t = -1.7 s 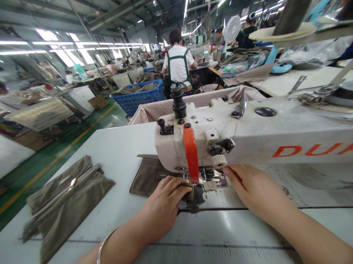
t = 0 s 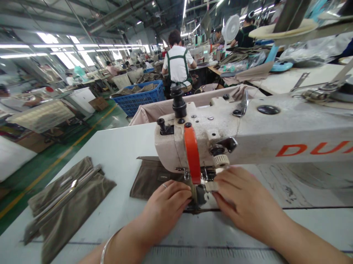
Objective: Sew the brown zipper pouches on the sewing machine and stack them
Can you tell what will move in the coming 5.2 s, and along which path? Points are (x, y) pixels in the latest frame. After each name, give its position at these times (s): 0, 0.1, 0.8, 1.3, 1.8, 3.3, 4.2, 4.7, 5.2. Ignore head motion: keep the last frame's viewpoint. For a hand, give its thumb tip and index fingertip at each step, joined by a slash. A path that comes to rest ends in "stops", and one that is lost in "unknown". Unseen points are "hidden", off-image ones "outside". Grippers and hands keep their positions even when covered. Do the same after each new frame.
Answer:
brown zipper pouch: (157, 179) (158, 179) (158, 179) (158, 179) (157, 178) (148, 170) (170, 223) (174, 218) (180, 206)
left hand: (188, 199)/(194, 195) (190, 200)/(196, 197) (190, 205)/(198, 206) (190, 206)/(198, 206) (191, 205)/(198, 205) (179, 182)/(185, 183) (187, 205)/(198, 201) (164, 198)/(158, 176) unknown
right hand: (216, 191)/(213, 191) (209, 204)/(204, 207) (206, 212)/(199, 210) (207, 212)/(198, 212) (208, 214)/(195, 210) (204, 198)/(195, 192) (206, 207)/(194, 197) (208, 205)/(195, 196) (203, 207)/(198, 205)

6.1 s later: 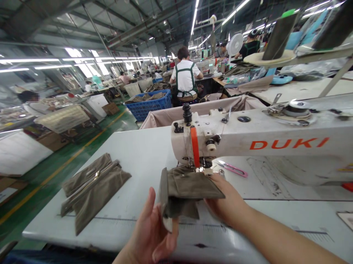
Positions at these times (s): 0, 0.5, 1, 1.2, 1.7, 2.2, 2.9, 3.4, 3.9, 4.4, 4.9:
brown zipper pouch: (186, 191) (180, 202) (181, 200) (181, 200) (178, 194) (177, 177) (172, 167) (172, 166) (170, 156) (169, 153) (166, 192)
left hand: (159, 188)/(181, 211) (161, 220)/(167, 194) (197, 245)/(206, 239) (195, 244)/(206, 240) (197, 238)/(204, 240) (191, 207)/(199, 209) (191, 187)/(196, 185) (193, 188)/(199, 189) (191, 175)/(195, 177) (188, 172)/(192, 172) (199, 217)/(197, 193)
right hand: (203, 189)/(193, 186) (199, 227)/(202, 229) (213, 249)/(206, 253) (216, 250)/(209, 256) (211, 241)/(202, 237) (207, 219)/(196, 212) (206, 196)/(198, 195) (207, 194)/(196, 189) (205, 188)/(196, 181) (205, 189)/(197, 182) (206, 190)/(198, 187)

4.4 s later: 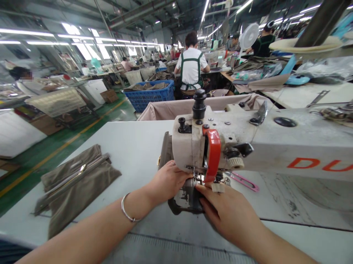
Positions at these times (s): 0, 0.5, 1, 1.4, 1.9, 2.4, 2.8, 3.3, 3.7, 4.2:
brown zipper pouch: (167, 153) (159, 199) (162, 202) (162, 201) (159, 179) (161, 162) (162, 168) (159, 175) stops
left hand: (187, 177)/(192, 177) (197, 235)/(197, 204) (197, 234)/(202, 220) (197, 233)/(206, 220) (193, 201)/(201, 194) (185, 189)/(191, 187) (189, 193)/(194, 191) (192, 196)/(197, 194) (194, 196)/(199, 195) (194, 191)/(197, 193)
right hand: (205, 199)/(196, 188) (207, 200)/(197, 195) (211, 209)/(201, 208) (212, 212)/(195, 202) (211, 203)/(199, 196) (213, 190)/(209, 190) (213, 188)/(213, 189) (206, 198)/(201, 195) (205, 197)/(200, 201) (205, 195)/(200, 198)

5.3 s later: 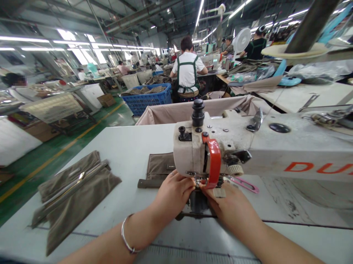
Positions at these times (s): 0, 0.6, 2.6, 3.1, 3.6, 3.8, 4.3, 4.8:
brown zipper pouch: (80, 200) (80, 200) (80, 200) (83, 180) (110, 251) (123, 243) (145, 255) outside
left hand: (193, 186)/(197, 188) (193, 186)/(197, 187) outside (76, 185)/(74, 190) outside (130, 248)/(143, 222) (145, 235)/(142, 216) (153, 240)/(152, 225)

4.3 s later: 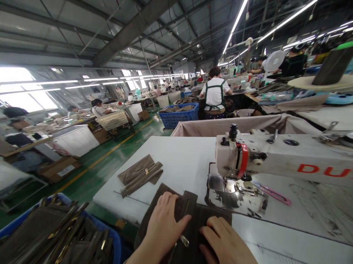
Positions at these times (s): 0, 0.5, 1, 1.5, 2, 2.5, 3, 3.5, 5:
brown zipper pouch: (188, 227) (194, 235) (208, 233) (216, 238) (215, 239) (192, 205) (198, 192) (200, 191) (202, 187)
left hand: (185, 215)/(183, 201) (192, 220)/(191, 209) (205, 214)/(206, 206) (207, 216)/(205, 208) (208, 215)/(204, 212) (210, 188)/(211, 185) (220, 195)/(228, 188) (222, 196)/(230, 191) (222, 210)/(233, 202)
right hand: (209, 241)/(202, 235) (216, 231)/(214, 222) (228, 225)/(220, 229) (236, 232)/(238, 240) (237, 235)/(241, 241) (218, 214)/(213, 215) (233, 208)/(225, 204) (235, 210)/(228, 209) (247, 195)/(244, 194)

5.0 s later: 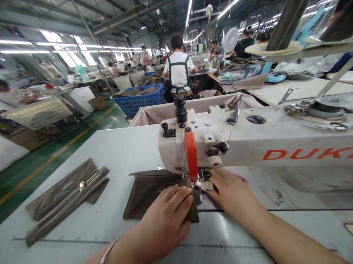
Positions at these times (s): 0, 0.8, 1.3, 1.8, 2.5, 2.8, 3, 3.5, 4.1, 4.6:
brown zipper pouch: (157, 194) (156, 183) (157, 182) (158, 179) (154, 163) (154, 163) (153, 163) (168, 232) (174, 227) (170, 223)
left hand: (184, 214)/(195, 200) (188, 202)/(196, 193) (189, 208)/(196, 204) (186, 203)/(194, 202) (184, 179)/(187, 182) (184, 178)/(187, 180) (183, 178)/(187, 179) (184, 196)/(189, 196) (178, 200)/(183, 186) (157, 198)/(163, 194)
right hand: (210, 185)/(207, 185) (198, 221)/(189, 219) (203, 210)/(194, 213) (203, 210)/(191, 207) (203, 198)/(192, 192) (202, 198)/(192, 191) (203, 198)/(191, 190) (204, 202)/(191, 198) (204, 202)/(193, 198) (199, 199)/(196, 197)

